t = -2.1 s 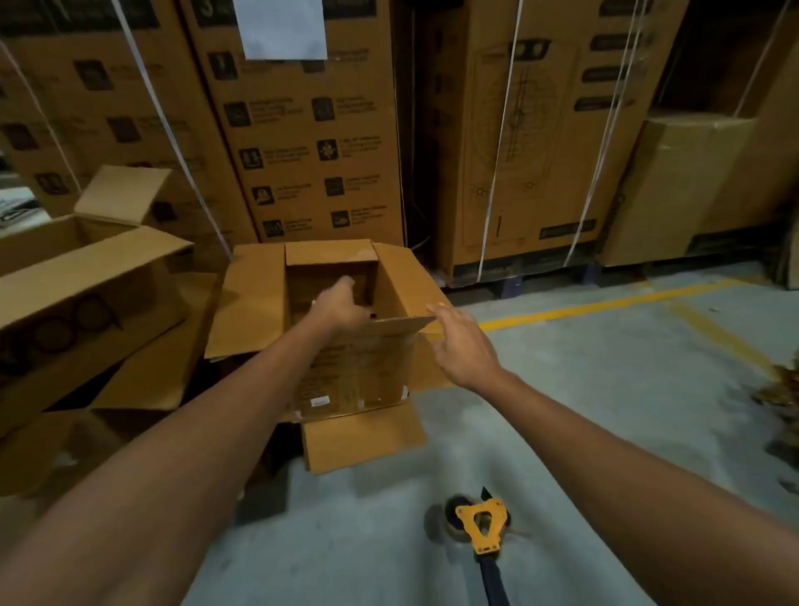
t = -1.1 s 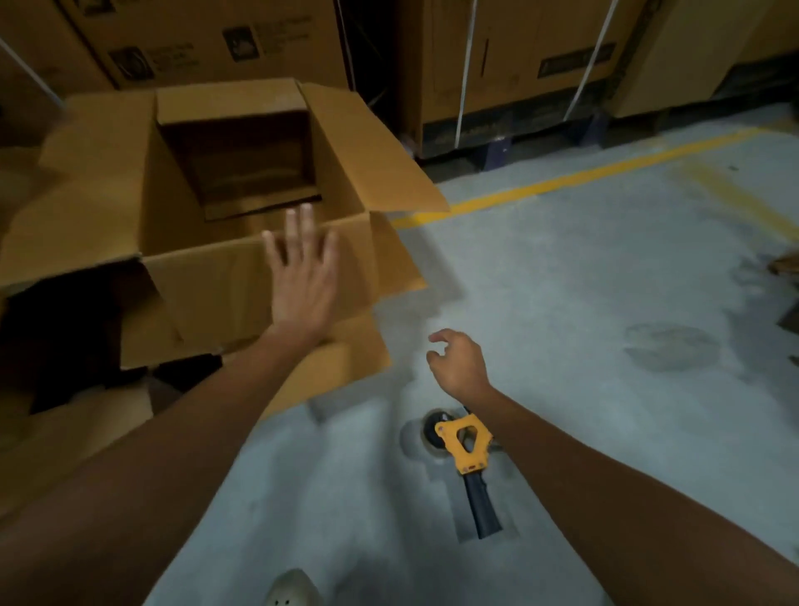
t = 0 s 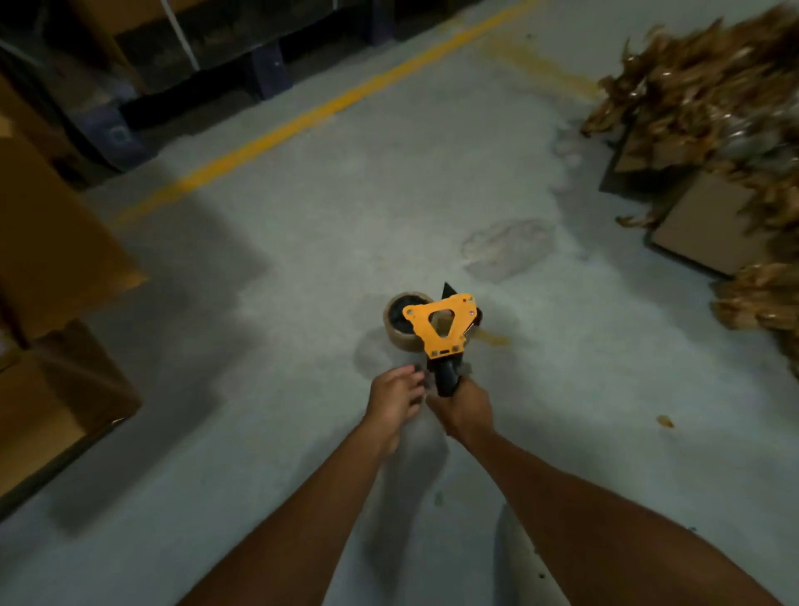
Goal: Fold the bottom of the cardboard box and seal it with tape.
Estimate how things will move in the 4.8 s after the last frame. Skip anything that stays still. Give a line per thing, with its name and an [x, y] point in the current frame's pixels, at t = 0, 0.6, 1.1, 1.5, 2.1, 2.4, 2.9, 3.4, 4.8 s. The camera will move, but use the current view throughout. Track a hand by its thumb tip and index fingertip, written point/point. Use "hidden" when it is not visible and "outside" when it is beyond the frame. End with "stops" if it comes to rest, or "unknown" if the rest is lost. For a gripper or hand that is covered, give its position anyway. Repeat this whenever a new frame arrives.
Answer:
brown cardboard box: outside outside outside outside [123, 279] [266, 478] [233, 441] [251, 424] [240, 379]
yellow and black tape dispenser: [441, 327] [468, 343] stops
left hand: [409, 376]/[418, 367] [245, 335]/[244, 310] outside outside outside outside outside outside [280, 523]/[263, 462]
right hand: [426, 396]/[441, 389] [317, 332]/[334, 317] outside outside [382, 494]/[463, 427] outside outside [368, 544]/[397, 555] [311, 523]/[318, 493]

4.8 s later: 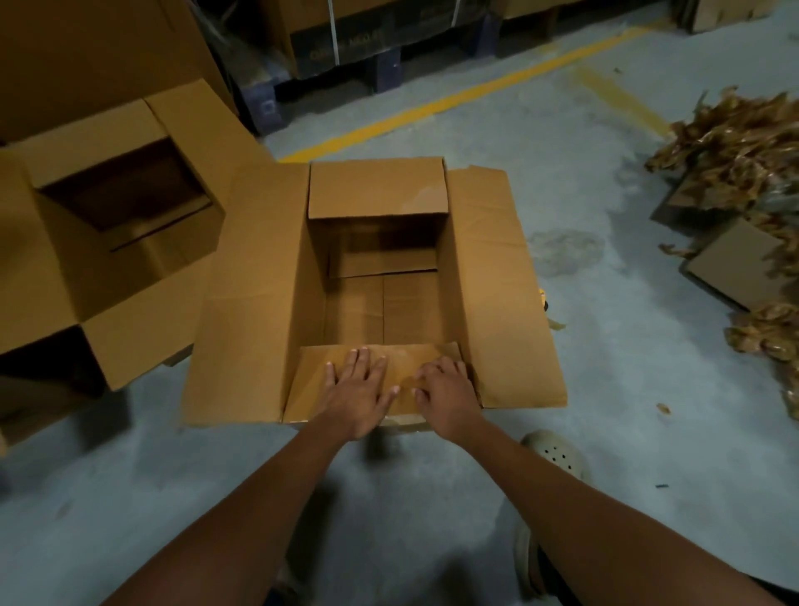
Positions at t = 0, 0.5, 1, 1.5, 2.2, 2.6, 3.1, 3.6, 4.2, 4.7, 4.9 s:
brown cardboard box: [377, 294] [383, 295] [382, 291] [391, 295] [369, 299] [345, 294] [349, 289] [379, 292] [413, 310] stops
yellow and black tape dispenser: [544, 301] [544, 301] [544, 301] [544, 301] [544, 301] [544, 301] [544, 301] [544, 301] [544, 301] [517, 306] [515, 305]
left hand: [396, 381]/[382, 349] [397, 258]/[383, 230] [388, 244]/[371, 221] [471, 307]/[460, 274] [390, 290]/[397, 294] [268, 315]/[239, 315] [228, 285]/[242, 297] [379, 344]/[350, 305] [431, 329]/[400, 299] [435, 266]/[407, 237] [431, 264]/[407, 238]
right hand: [415, 385]/[417, 373] [410, 282]/[413, 256] [410, 251]/[416, 216] [478, 283]/[499, 275] [403, 278]/[405, 292] [383, 353]/[383, 320] [396, 355]/[393, 326] [403, 353]/[433, 317] [510, 313]/[507, 323] [495, 344]/[498, 348] [490, 334]/[497, 338]

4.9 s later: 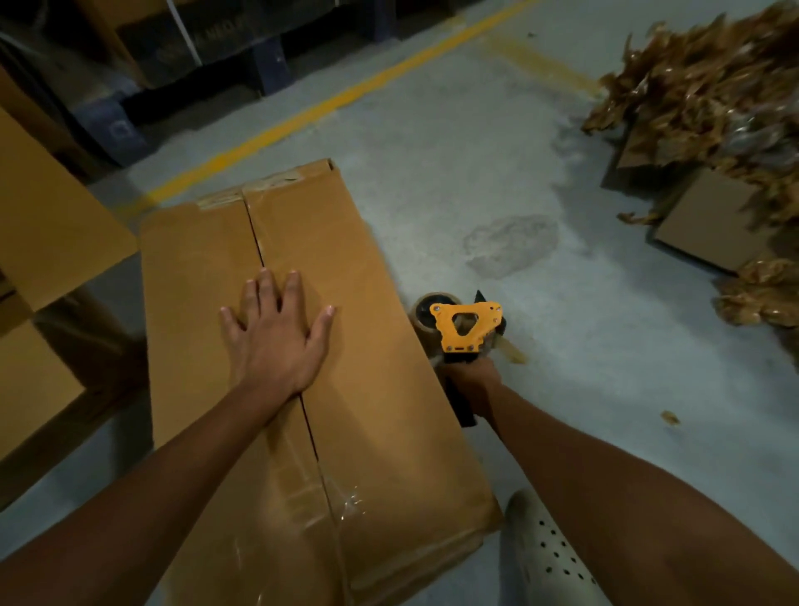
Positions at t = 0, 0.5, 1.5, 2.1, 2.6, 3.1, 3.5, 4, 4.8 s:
brown cardboard box: [297, 387] [312, 363] [463, 432] [480, 490] [490, 466] stops
yellow and black tape dispenser: [464, 329] [418, 187] [352, 307] [312, 440] [256, 530] outside [246, 521] [252, 487] [236, 458]
left hand: [327, 305]/[291, 272] [269, 250]/[240, 228] [269, 369]/[211, 384] [220, 555]/[191, 529] [73, 590]/outside outside outside [145, 532]/[174, 530] [120, 482]/[118, 487]
right hand: [440, 373]/[450, 375] [372, 252]/[388, 261] [378, 376]/[407, 376] [375, 530]/[377, 489] outside/[340, 557] outside outside [292, 598]/outside [245, 532]/[287, 502]

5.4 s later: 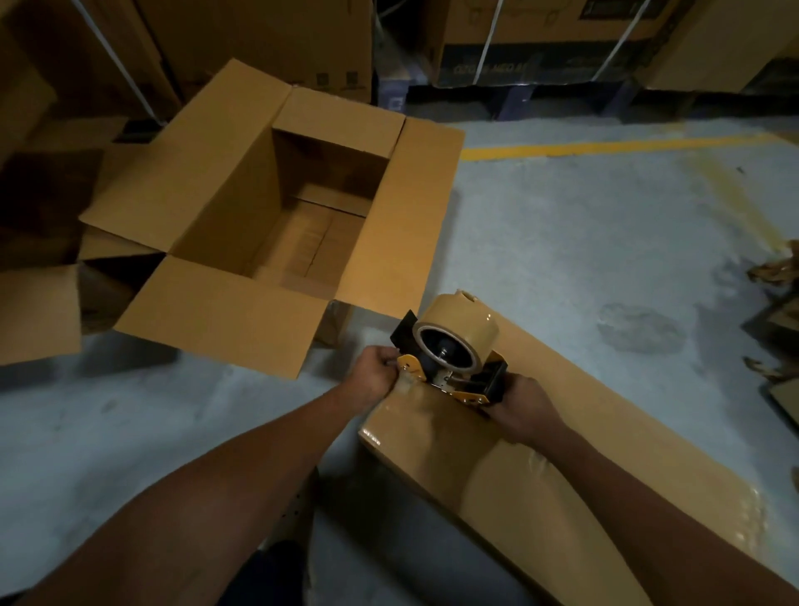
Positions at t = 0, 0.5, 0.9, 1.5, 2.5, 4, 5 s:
brown cardboard box: [549, 462] [546, 460] [544, 450] [522, 440] [491, 422] [484, 391] [482, 389]
yellow and black tape dispenser: [449, 359] [463, 371] [503, 377] [517, 380] [532, 400] [554, 401] [585, 462]
left hand: [389, 371]/[404, 375] [413, 380]/[412, 349] [433, 377]/[436, 343] [471, 398]/[462, 344] [500, 420]/[490, 368] [495, 372]/[501, 337] [519, 483]/[522, 413]
right hand: [473, 394]/[477, 395] [515, 415]/[520, 413] [551, 429]/[554, 425] [558, 429]/[562, 426] [577, 452]/[582, 451] [574, 462]/[579, 467] [614, 539]/[619, 542]

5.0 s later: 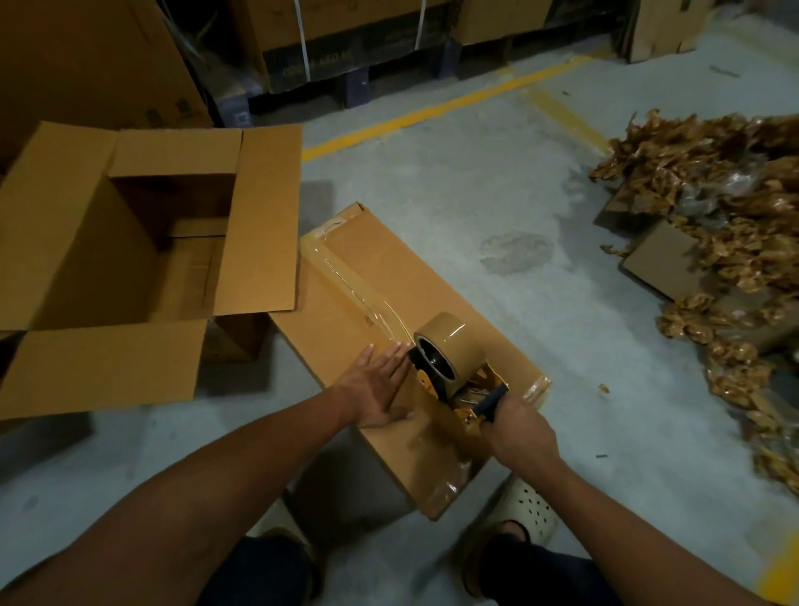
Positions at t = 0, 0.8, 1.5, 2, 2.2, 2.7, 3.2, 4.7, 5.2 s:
brown cardboard box: [399, 350] [404, 327] [405, 327] [400, 301] [400, 302] [399, 301] [402, 302] [406, 292] [406, 292]
yellow and black tape dispenser: [452, 370] [462, 349] [479, 367] [470, 331] [484, 340] [513, 363] [527, 377] [565, 377] [577, 387]
left hand: [415, 408]/[408, 352] [422, 360]/[427, 331] [445, 414]/[440, 350] [442, 377]/[435, 321] [439, 379]/[440, 322] [418, 369]/[440, 318] [445, 381]/[439, 318] [506, 369]/[493, 331] [499, 369]/[514, 326]
right hand: [487, 418]/[489, 419] [499, 393]/[500, 398] [522, 415]/[526, 418] [509, 371]/[512, 373] [524, 383]/[529, 386] [559, 413]/[563, 414] [573, 430]/[581, 430] [583, 430]/[585, 437] [555, 430]/[559, 430]

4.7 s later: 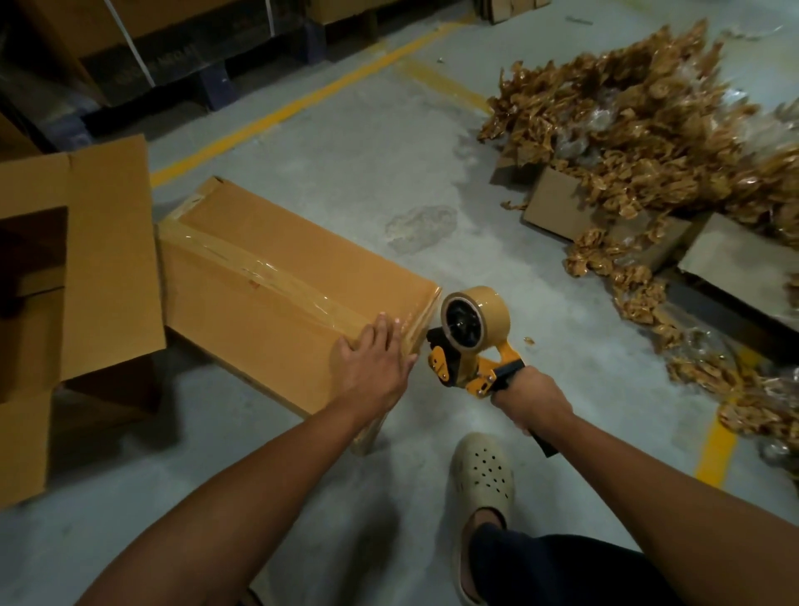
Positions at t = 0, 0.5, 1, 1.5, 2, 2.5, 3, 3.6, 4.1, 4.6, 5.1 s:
brown cardboard box: [290, 297] [291, 297] [300, 293] [296, 297] [300, 303] [300, 302] [304, 307] [295, 273] [330, 273] [354, 278] [368, 286]
yellow and black tape dispenser: [474, 344] [491, 350] [487, 356] stops
left hand: [415, 352]/[396, 315] [413, 353]/[417, 304] [432, 320]/[419, 283] [401, 327]/[399, 292] [312, 307]/[289, 278] [282, 306]/[288, 277] [179, 271]/[137, 254] [150, 310]/[126, 314] [249, 374]/[235, 397] [272, 337]/[233, 315] [394, 327]/[389, 298]
right hand: [500, 393]/[503, 400] [478, 399]/[482, 399] [477, 381]/[478, 390] [404, 326]/[402, 300] [328, 339]/[338, 315] [309, 325]/[313, 293] [252, 376]/[272, 307] [294, 338]/[268, 279] [297, 331]/[339, 291] [291, 350]/[298, 324] [408, 344]/[417, 337]

